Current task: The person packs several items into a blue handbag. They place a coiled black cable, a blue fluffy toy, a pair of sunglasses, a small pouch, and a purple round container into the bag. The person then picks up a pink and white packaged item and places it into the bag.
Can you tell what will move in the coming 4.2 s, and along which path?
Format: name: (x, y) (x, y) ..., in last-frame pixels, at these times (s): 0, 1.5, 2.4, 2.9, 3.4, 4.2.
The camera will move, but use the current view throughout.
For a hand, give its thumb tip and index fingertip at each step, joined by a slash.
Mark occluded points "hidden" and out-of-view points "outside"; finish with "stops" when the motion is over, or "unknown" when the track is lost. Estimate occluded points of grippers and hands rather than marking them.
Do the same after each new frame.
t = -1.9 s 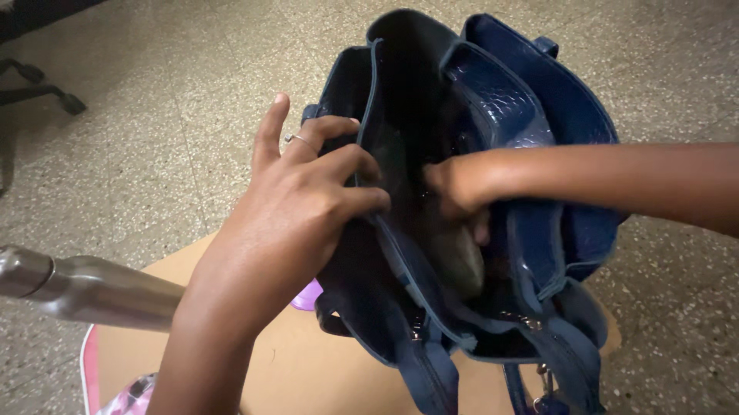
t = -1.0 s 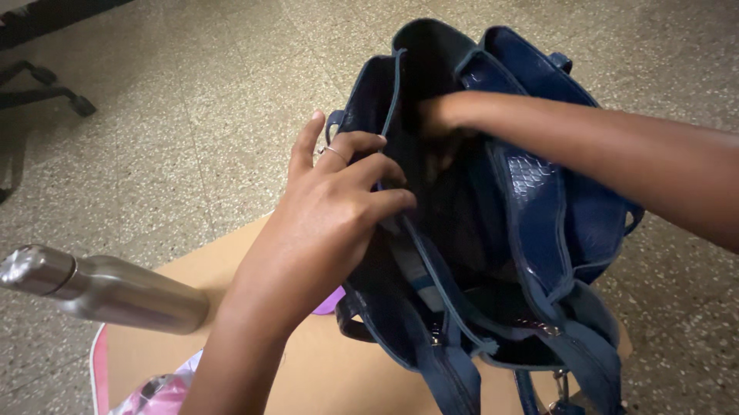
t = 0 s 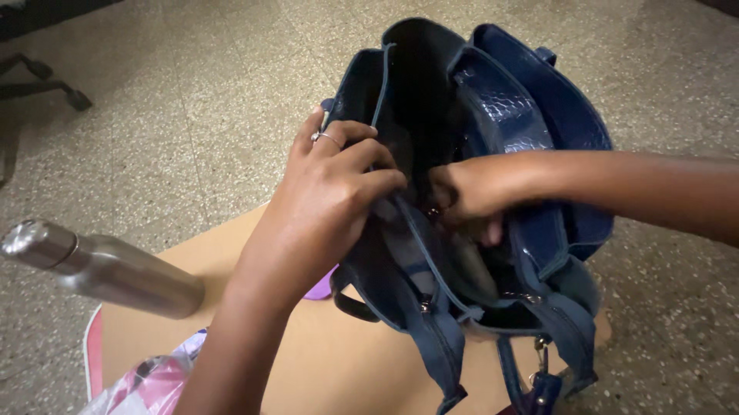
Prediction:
small grey-green pouch: (468, 259) (562, 67) (530, 156) (472, 125) (458, 156) (470, 168)
left hand: (369, 190)/(399, 182) (413, 172)/(450, 144) (451, 196)/(460, 194) (442, 203)/(462, 198) (440, 197)/(462, 191) (434, 199)/(454, 192)
right hand: (445, 223)/(441, 203) (531, 109)/(521, 70) (530, 124)/(531, 103) (468, 116)/(466, 76) (452, 119)/(443, 96) (480, 135)/(483, 131)

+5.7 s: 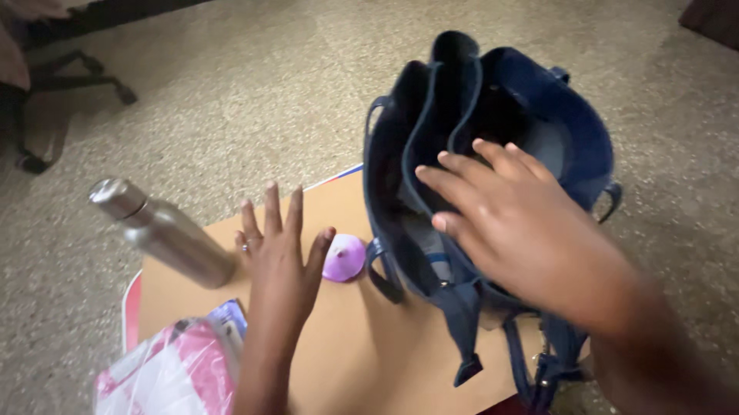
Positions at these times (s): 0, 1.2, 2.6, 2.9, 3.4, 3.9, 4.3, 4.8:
purple and white round scrubber: (342, 257) (320, 257) (295, 247) (297, 248) (295, 251) (296, 253) (301, 246) (300, 247)
left hand: (332, 233)/(297, 191) (282, 253)/(271, 230) (269, 255)/(263, 231) (276, 247)/(264, 231) (279, 247)/(265, 230) (280, 249)/(265, 236) (289, 247)/(266, 231) (292, 247)/(269, 240)
right hand: (441, 222)/(431, 171) (330, 252)/(320, 230) (317, 236)/(312, 226) (318, 234)/(312, 226) (314, 241)/(308, 234) (310, 244)/(308, 236) (314, 240)/(315, 225) (313, 242)/(314, 229)

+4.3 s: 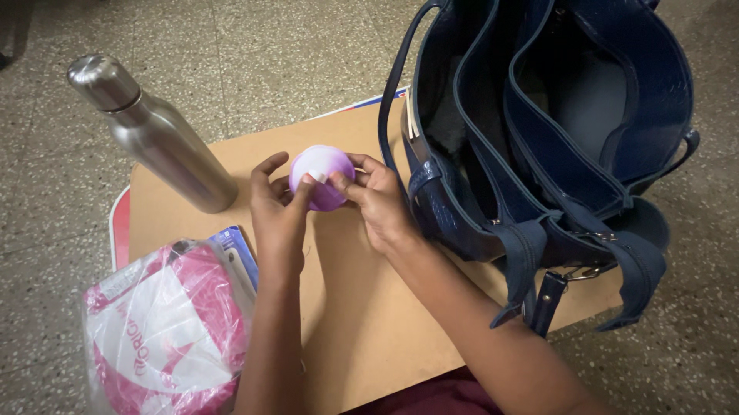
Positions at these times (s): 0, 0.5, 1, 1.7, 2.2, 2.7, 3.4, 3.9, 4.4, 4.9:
blue handbag: (545, 133) (545, 133) (545, 133) (545, 133) (545, 133) (545, 133) (548, 131) (594, 134) (574, 127) (577, 115)
purple and white round scrubber: (322, 178) (321, 178) (319, 180) (308, 171) (301, 169) (320, 128) (413, 81) (614, 65) (627, 82) (630, 106)
left hand: (308, 177)/(283, 158) (311, 179)/(286, 167) (311, 179)/(284, 166) (299, 171)/(270, 161) (285, 167)/(260, 160) (290, 137)/(255, 118) (367, 89)/(329, 54) (535, 78)/(517, 33) (466, 133)/(520, 108) (438, 113)/(471, 128)
right hand: (335, 174)/(336, 159) (333, 176)/(334, 164) (332, 174)/(333, 161) (330, 190)/(353, 141) (386, 336)/(350, 274) (563, 122)/(581, 98) (625, 118)/(649, 86) (574, 83)/(569, 12) (588, 100)/(603, 41) (611, 111)/(603, 75)

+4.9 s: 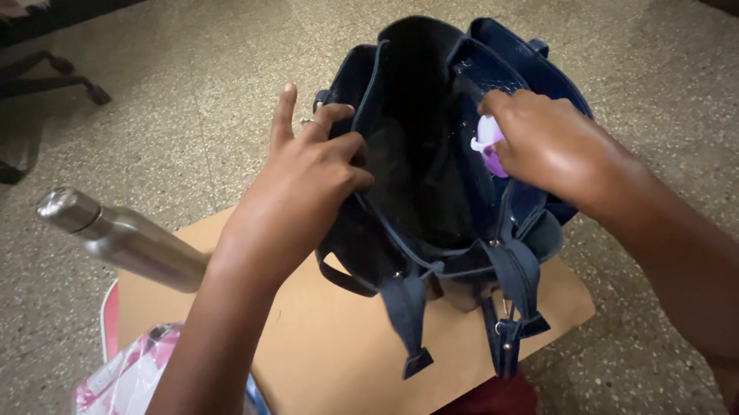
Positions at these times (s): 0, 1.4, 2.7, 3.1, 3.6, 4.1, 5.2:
purple and white round scrubber: (493, 145) (439, 224) (444, 231) (443, 202) (445, 223) (440, 240) (440, 241)
left hand: (336, 181)/(370, 185) (361, 197)/(385, 187) (367, 211)/(390, 198) (372, 208)/(392, 195) (373, 206)/(393, 194) (367, 209)/(393, 192) (357, 202)/(383, 175)
right hand: (503, 139)/(490, 109) (443, 234)/(425, 229) (431, 215)/(421, 187) (437, 227)/(429, 199) (437, 227)/(431, 215) (441, 242)/(435, 233) (464, 200)/(429, 192)

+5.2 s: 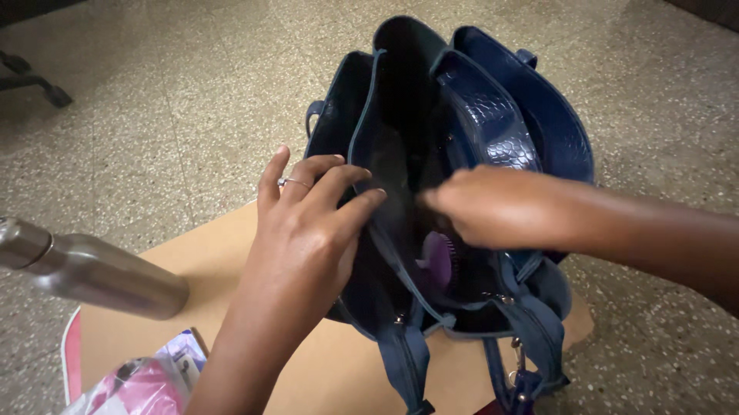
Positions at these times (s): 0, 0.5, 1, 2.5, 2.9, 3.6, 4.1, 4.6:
blue handbag: (445, 190) (440, 191) (467, 194) (457, 180) (454, 175) (456, 177) (461, 183) (459, 193)
purple and white round scrubber: (438, 261) (438, 261) (449, 260) (493, 115) (441, 149) stops
left hand: (348, 226)/(375, 196) (319, 211)/(322, 181) (349, 204)/(360, 176) (432, 195)/(457, 187) (424, 198)/(449, 191) (431, 197)/(449, 189) (433, 202)/(450, 190) (374, 171)/(376, 161)
right hand: (461, 215)/(423, 206) (456, 214)/(437, 204) (423, 250)/(420, 239) (503, 115)/(487, 95) (458, 127)/(441, 104) (466, 133)/(460, 124) (469, 138)/(462, 131) (459, 168)/(447, 140)

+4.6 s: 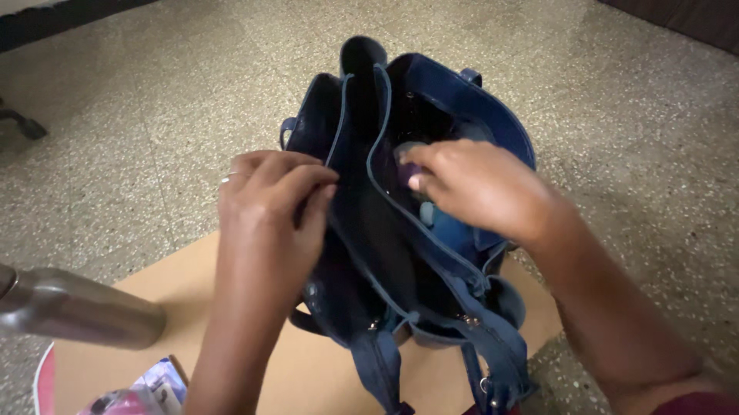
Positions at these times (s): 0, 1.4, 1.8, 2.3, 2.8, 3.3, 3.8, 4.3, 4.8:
blue handbag: (404, 207) (247, 335) stops
pink and white tissue pack: (121, 403) (121, 403) (121, 403) (121, 403) (121, 403) (121, 403) outside outside outside
left hand: (330, 191)/(331, 180) (212, 310)/(177, 279) (201, 310)/(165, 286) (197, 308)/(158, 286) (201, 319)/(154, 297) (191, 323)/(165, 295) outside outside (65, 380)/(7, 361)
right hand: (417, 183)/(406, 156) (174, 397)/(182, 316) (191, 318)/(186, 279) (199, 307)/(197, 283) (201, 315)/(193, 294) (204, 346)/(196, 316) (178, 378)/(157, 367) (172, 413)/(156, 403) (218, 281)/(221, 256)

